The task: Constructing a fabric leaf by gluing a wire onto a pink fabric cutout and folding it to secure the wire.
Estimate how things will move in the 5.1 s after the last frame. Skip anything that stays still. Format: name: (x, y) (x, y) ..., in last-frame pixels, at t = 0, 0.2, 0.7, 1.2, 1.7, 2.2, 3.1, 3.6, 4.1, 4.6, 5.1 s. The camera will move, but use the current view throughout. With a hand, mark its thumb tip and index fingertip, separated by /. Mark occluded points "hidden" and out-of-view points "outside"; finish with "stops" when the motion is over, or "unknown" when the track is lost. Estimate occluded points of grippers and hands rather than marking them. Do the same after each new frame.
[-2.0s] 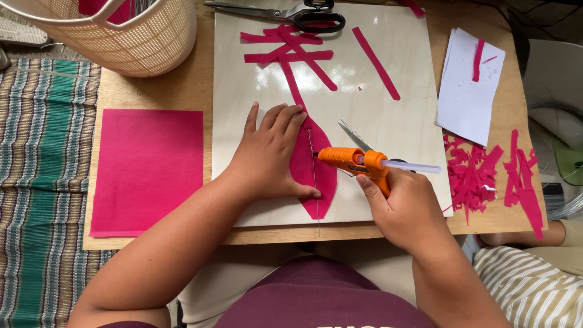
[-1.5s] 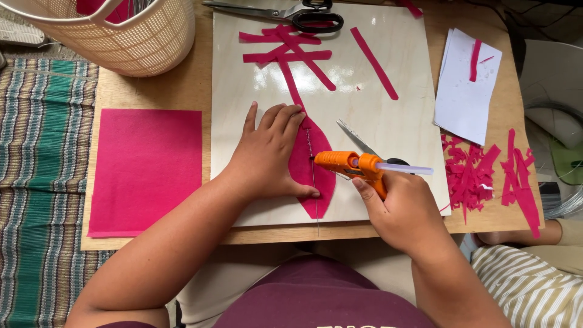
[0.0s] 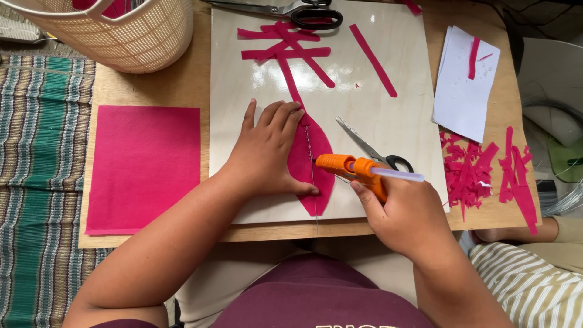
orange hot glue gun: (357, 169) (346, 184) (467, 114) (470, 110) (470, 117) stops
narrow pink fabric strip: (291, 86) (291, 86) (291, 86) (291, 86) (291, 86) (305, 89) (325, 148) (313, 170) stops
left hand: (315, 195)/(300, 115) (315, 195)/(298, 115) (318, 195)/(300, 110) (317, 195)/(300, 109) (317, 195)/(300, 104) (318, 195)/(292, 94) (316, 198)/(301, 121) stops
right hand: (353, 180)/(371, 189) (349, 204)/(363, 194) (470, 144)/(497, 114) (469, 133)/(498, 113) (347, 117)/(346, 106) (306, 116)/(311, 116) (319, 147)/(315, 143) (322, 158)/(314, 161) (323, 160)/(314, 166) stops

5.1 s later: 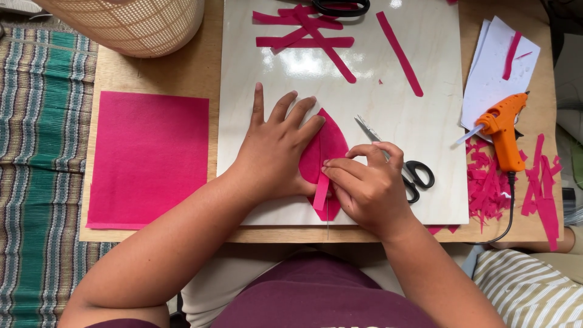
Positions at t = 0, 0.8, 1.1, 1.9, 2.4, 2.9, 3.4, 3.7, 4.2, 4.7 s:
left hand: (327, 194)/(316, 124) (328, 194)/(317, 121) (325, 192)/(317, 122) (324, 193)/(317, 122) (323, 192)/(317, 121) (325, 192)/(317, 123) (330, 198)/(317, 120) (330, 198)/(318, 120) (326, 212)/(318, 119) (331, 170)/(319, 120)
right hand: (336, 166)/(327, 173) (340, 170)/(326, 175) (345, 186)/(326, 175) (352, 169)/(327, 142) (353, 182)/(325, 164) (342, 184)/(323, 179) (335, 182)/(325, 184) (337, 182)/(324, 184) (335, 184)/(325, 185) (339, 187)/(327, 188)

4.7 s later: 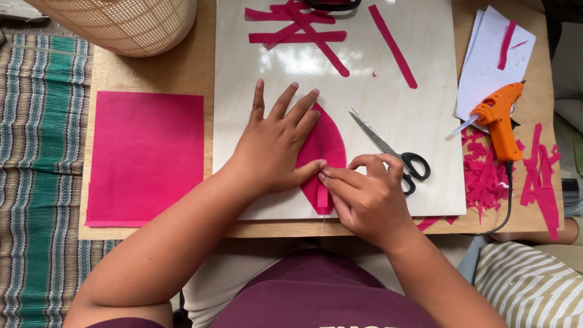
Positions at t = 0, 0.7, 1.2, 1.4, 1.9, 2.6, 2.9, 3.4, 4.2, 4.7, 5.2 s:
narrow pink fabric strip: (322, 169) (326, 169) (325, 170) (326, 169) (326, 169) (326, 169) (326, 169) (323, 169) (317, 122) stops
left hand: (326, 163)/(314, 114) (324, 170)/(314, 113) (323, 172)/(315, 111) (323, 172)/(314, 113) (325, 173)/(314, 112) (325, 173)/(315, 114) (324, 162)/(315, 117) (316, 146)/(314, 121) (320, 146)/(310, 124) (322, 149)/(308, 99) (322, 140)/(312, 145)
right hand: (335, 179)/(322, 181) (354, 168)/(325, 140) (341, 166)/(324, 152) (359, 166)/(328, 143) (387, 159)/(368, 117) (400, 156)/(407, 157) (339, 200)/(341, 185) (325, 188)/(327, 184) (325, 120)/(326, 117) (529, 129)/(540, 99) (491, 135)/(512, 124)

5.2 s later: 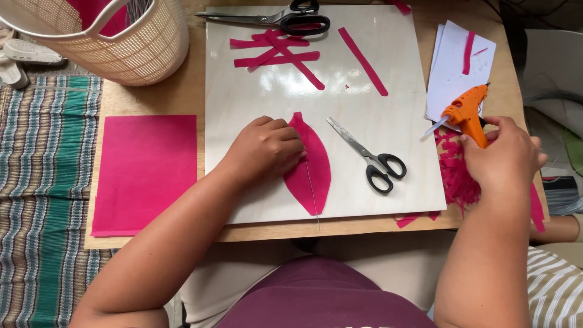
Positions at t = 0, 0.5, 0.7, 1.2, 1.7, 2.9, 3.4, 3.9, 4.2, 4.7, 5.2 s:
orange hot glue gun: (467, 111) (478, 106) (492, 100) (428, 135) (357, 157) (357, 158) (355, 162) (353, 162) (356, 163) (357, 166) (360, 166)
pink fabric leaf with wire: (308, 167) (310, 150) stops
narrow pink fabric strip: (301, 131) (301, 117) stops
left hand: (304, 148)/(295, 153) (314, 180)/(301, 142) (317, 182)/(299, 144) (318, 189)/(299, 143) (314, 190)/(301, 138) stops
right hand: (465, 134)/(483, 124) (484, 132)/(492, 115) (487, 125)/(496, 128) (426, 152)/(423, 163) (363, 169)/(375, 190) (363, 170)/(376, 189) (360, 173)/(374, 193) (358, 176)/(372, 195) (362, 174)/(377, 196) (363, 179)/(376, 195) (366, 180)/(378, 192)

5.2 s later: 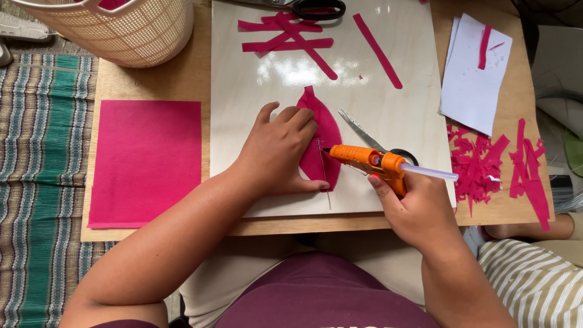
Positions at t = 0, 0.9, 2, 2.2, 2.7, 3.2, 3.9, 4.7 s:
orange hot glue gun: (373, 161) (374, 167) (376, 167) (374, 168) (374, 167) (373, 167) (373, 172) (374, 177)
right hand: (379, 176)/(389, 189) (378, 180)/(388, 190) (379, 181)/(390, 189) (375, 180)/(386, 188) (378, 182)/(388, 193) (376, 182)/(390, 197) (375, 184)/(392, 202) (376, 190)/(390, 192)

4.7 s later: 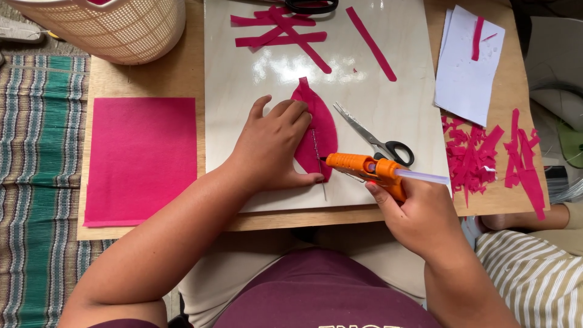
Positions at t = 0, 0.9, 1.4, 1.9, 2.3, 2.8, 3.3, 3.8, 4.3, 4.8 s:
orange hot glue gun: (370, 169) (371, 172) (368, 175) (371, 176) (368, 179) (373, 179) (375, 178) (379, 177) (371, 183) (373, 183)
right hand: (372, 182)/(385, 185) (374, 189)/(384, 185) (369, 190)/(378, 185) (374, 192)/(384, 187) (369, 194)/(379, 189) (374, 194)/(385, 190) (377, 196)/(386, 191) (382, 193)/(388, 194) (375, 196)/(382, 196) (374, 198)/(385, 200)

